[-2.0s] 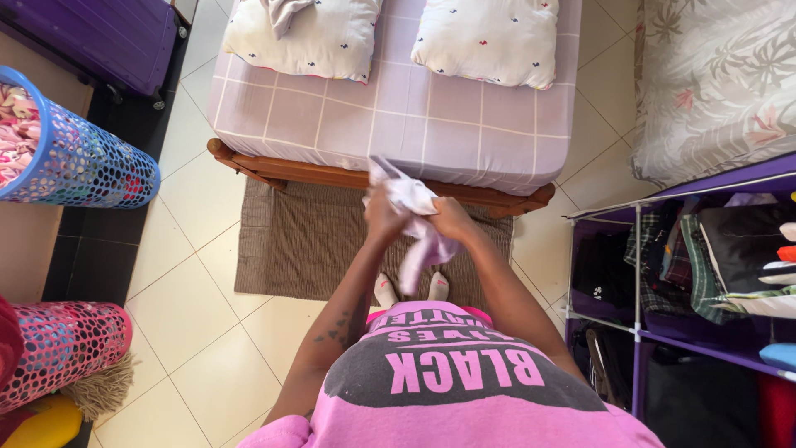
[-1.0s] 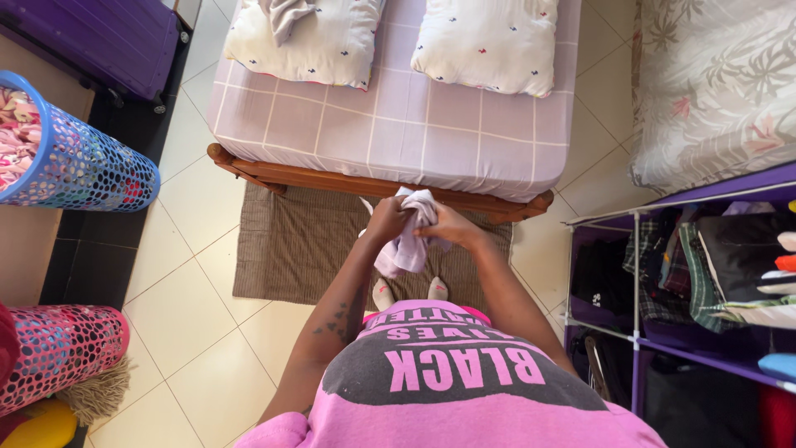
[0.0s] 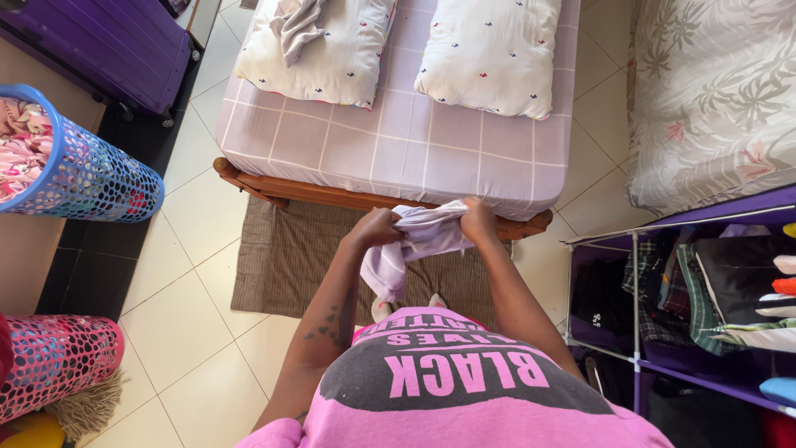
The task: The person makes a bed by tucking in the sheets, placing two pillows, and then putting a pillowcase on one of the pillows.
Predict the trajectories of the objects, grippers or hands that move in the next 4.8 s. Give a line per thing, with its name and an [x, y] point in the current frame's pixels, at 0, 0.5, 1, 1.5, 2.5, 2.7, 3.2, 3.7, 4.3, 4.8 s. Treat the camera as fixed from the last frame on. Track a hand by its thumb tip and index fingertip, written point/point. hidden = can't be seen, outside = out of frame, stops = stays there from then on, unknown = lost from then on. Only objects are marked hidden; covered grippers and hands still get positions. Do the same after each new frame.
lilac checked pillowcase: [415, 240] [418, 244] [418, 237] [419, 237] [408, 215] [410, 206] [462, 110] [461, 165] [458, 133] [451, 128]
left hand: [404, 237]/[402, 228] [388, 236]/[390, 232] [408, 237]/[406, 222] [402, 237]/[404, 226] [390, 199]/[399, 190] [393, 184]/[401, 177] [418, 97]/[430, 82] [416, 148]/[428, 139] [415, 105]/[425, 99] [414, 104]/[421, 97]
right hand: [469, 214]/[457, 197] [454, 219]/[448, 210] [444, 209]/[434, 204] [437, 210]/[432, 205] [430, 200]/[425, 191] [438, 190]/[436, 182] [517, 98]/[523, 74] [494, 162]/[491, 161] [510, 125]/[508, 118] [497, 120]/[501, 111]

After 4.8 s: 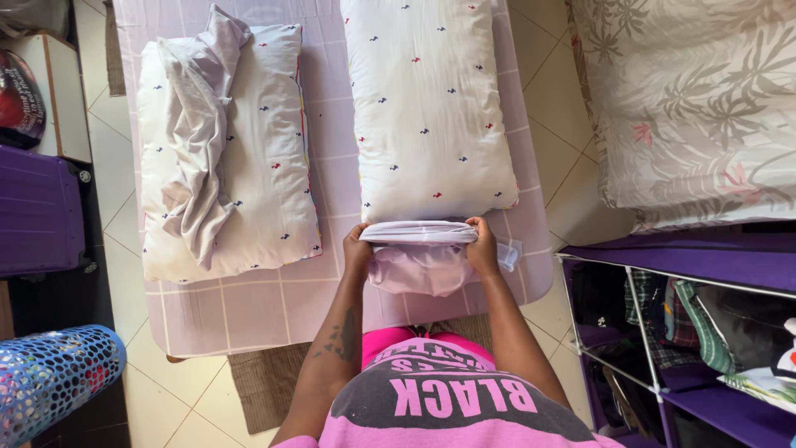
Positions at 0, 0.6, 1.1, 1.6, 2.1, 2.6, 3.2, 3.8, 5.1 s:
lilac checked pillowcase: [420, 255] [437, 258] [421, 255] [426, 242] [428, 233] [455, 249] [449, 236] [493, 254] [439, 236]
white patterned pillow: [427, 105] [427, 105] [427, 105] [432, 97] [426, 84] [434, 85] [422, 94] [455, 95] [425, 131]
left hand: [370, 237]/[374, 223] [416, 263]/[424, 252] [370, 232]/[365, 226] [381, 212]/[382, 198] [416, 185]/[429, 176] [462, 213]/[476, 183] [447, 188]/[461, 167] [453, 212]/[470, 194] [400, 181]/[400, 184]
right hand: [468, 232]/[469, 222] [432, 255]/[423, 229] [451, 238]/[443, 230] [429, 213]/[424, 190] [443, 205]/[453, 176] [493, 202]/[491, 173] [470, 174]/[466, 160] [510, 211]/[506, 201] [465, 196]/[465, 189]

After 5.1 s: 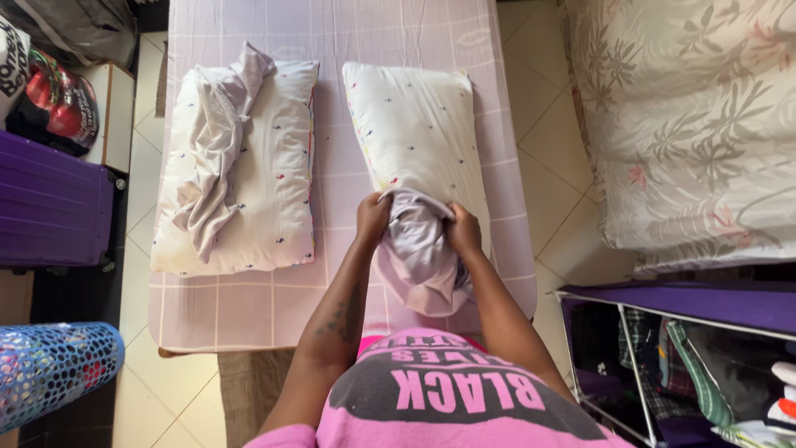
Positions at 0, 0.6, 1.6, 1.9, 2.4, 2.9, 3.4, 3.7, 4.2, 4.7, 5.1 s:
lilac checked pillowcase: [420, 251] [406, 266] [413, 263] [421, 271] [420, 270] [426, 265] [423, 264] [427, 263] stops
white patterned pillow: [419, 159] [407, 171] [398, 148] [396, 155] [399, 159] [400, 153] stops
left hand: [387, 198]/[388, 202] [398, 232]/[403, 221] [394, 253]/[398, 224] [417, 277]/[432, 254] [430, 260]/[447, 242] [427, 243]/[447, 233] [430, 237]/[452, 224] [429, 240]/[453, 226] [426, 243]/[450, 230] [430, 243]/[443, 229] [442, 232]/[441, 227]
right hand: [446, 215]/[446, 209] [442, 260]/[446, 252] [445, 216]/[449, 206] [443, 219]/[439, 215] [446, 233]/[441, 221] [452, 252]/[447, 234] [443, 255]/[453, 246] [457, 254]/[458, 251] [459, 253]/[452, 246] [459, 244]/[455, 234] [464, 224]/[461, 215]

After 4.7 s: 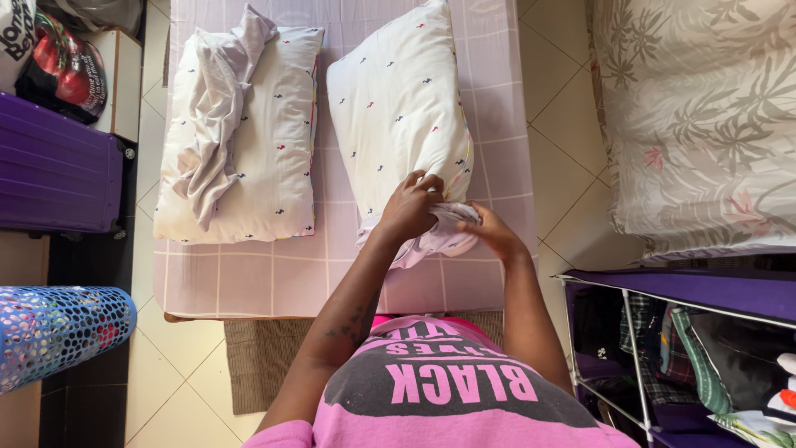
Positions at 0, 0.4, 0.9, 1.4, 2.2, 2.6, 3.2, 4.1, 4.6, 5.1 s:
lilac checked pillowcase: [423, 235] [426, 234] [423, 231] [423, 232] [436, 227] [434, 226] [432, 231] [415, 223] [404, 214] [386, 228]
white patterned pillow: [402, 124] [401, 123] [397, 120] [401, 119] [405, 122] [401, 119] [405, 122] [393, 117] [386, 110] [386, 126]
left hand: [427, 218]/[441, 204] [440, 206]/[439, 202] [425, 213]/[422, 183] [425, 208]/[430, 188] [421, 195]/[428, 189] [438, 225]/[432, 194] [434, 210]/[429, 198] [420, 194]/[420, 172] [419, 225]/[401, 157] [415, 229]/[401, 221]
right hand: [458, 220]/[454, 210] [465, 201]/[462, 191] [460, 188]/[464, 168] [469, 195]/[461, 172] [473, 210]/[458, 195] [457, 201]/[452, 184] [467, 188]/[452, 192] [448, 178]/[445, 173] [417, 167]/[411, 163] [410, 175]/[412, 169]

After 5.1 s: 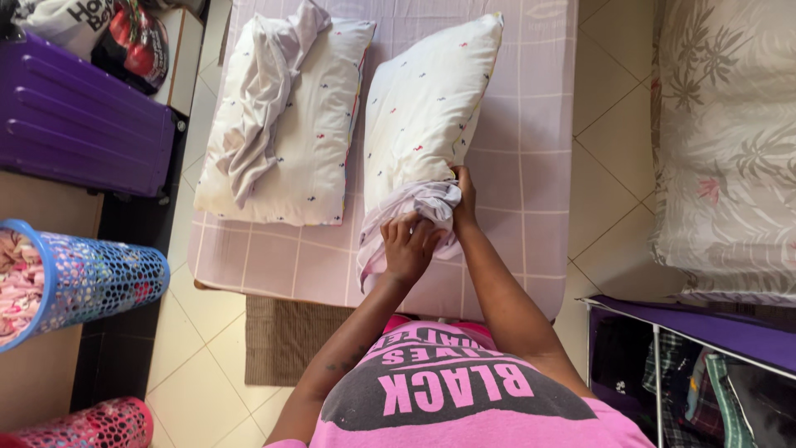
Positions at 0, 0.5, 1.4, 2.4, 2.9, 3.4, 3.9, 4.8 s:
lilac checked pillowcase: [410, 227] [402, 233] [403, 232] [417, 220] [429, 230] [435, 228] [428, 225] [457, 235]
white patterned pillow: [424, 124] [422, 135] [421, 128] [422, 118] [425, 115] [429, 124] [427, 122] [444, 142]
left hand: [440, 232]/[427, 222] [434, 246]/[427, 243] [400, 238]/[395, 231] [405, 179]/[410, 172] [419, 203]/[423, 191] [425, 188]/[437, 171] [424, 176]/[430, 167] [418, 223]/[405, 204]
right hand: [442, 176]/[445, 170] [440, 190]/[444, 174] [426, 190]/[431, 170] [440, 185]/[434, 173] [457, 199]/[447, 179] [462, 202]/[453, 173] [455, 182]/[455, 166] [515, 204]/[516, 200]

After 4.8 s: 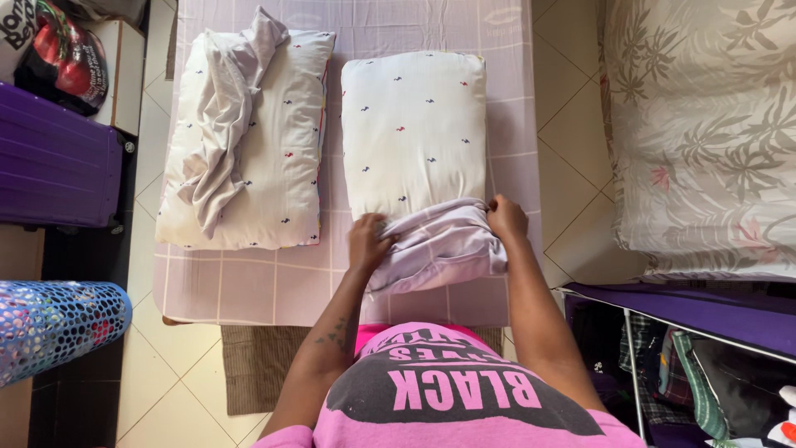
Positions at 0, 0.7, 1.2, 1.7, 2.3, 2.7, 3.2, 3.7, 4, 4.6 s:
lilac checked pillowcase: [438, 246] [433, 240] [412, 241] [414, 249] [419, 243] [421, 238] [414, 231] [413, 228] [399, 232] [382, 233]
white patterned pillow: [417, 156] [423, 154] [432, 130] [423, 131] [427, 130] [428, 124] [435, 112] [429, 119] [427, 124] [404, 132]
left hand: [398, 239]/[384, 221] [388, 239]/[385, 237] [412, 241]/[380, 214] [404, 232]/[394, 197] [408, 206]/[402, 196] [408, 203]/[406, 186] [399, 183]/[394, 175] [396, 192]/[383, 193] [416, 231]/[394, 224] [356, 252]/[345, 250]
right hand: [490, 210]/[491, 206] [478, 225]/[479, 223] [455, 208]/[455, 198] [428, 220]/[430, 195] [437, 210]/[418, 187] [429, 190]/[416, 179] [420, 180]/[422, 183] [399, 175]/[408, 172] [400, 178]/[408, 174] [377, 185]/[384, 175]

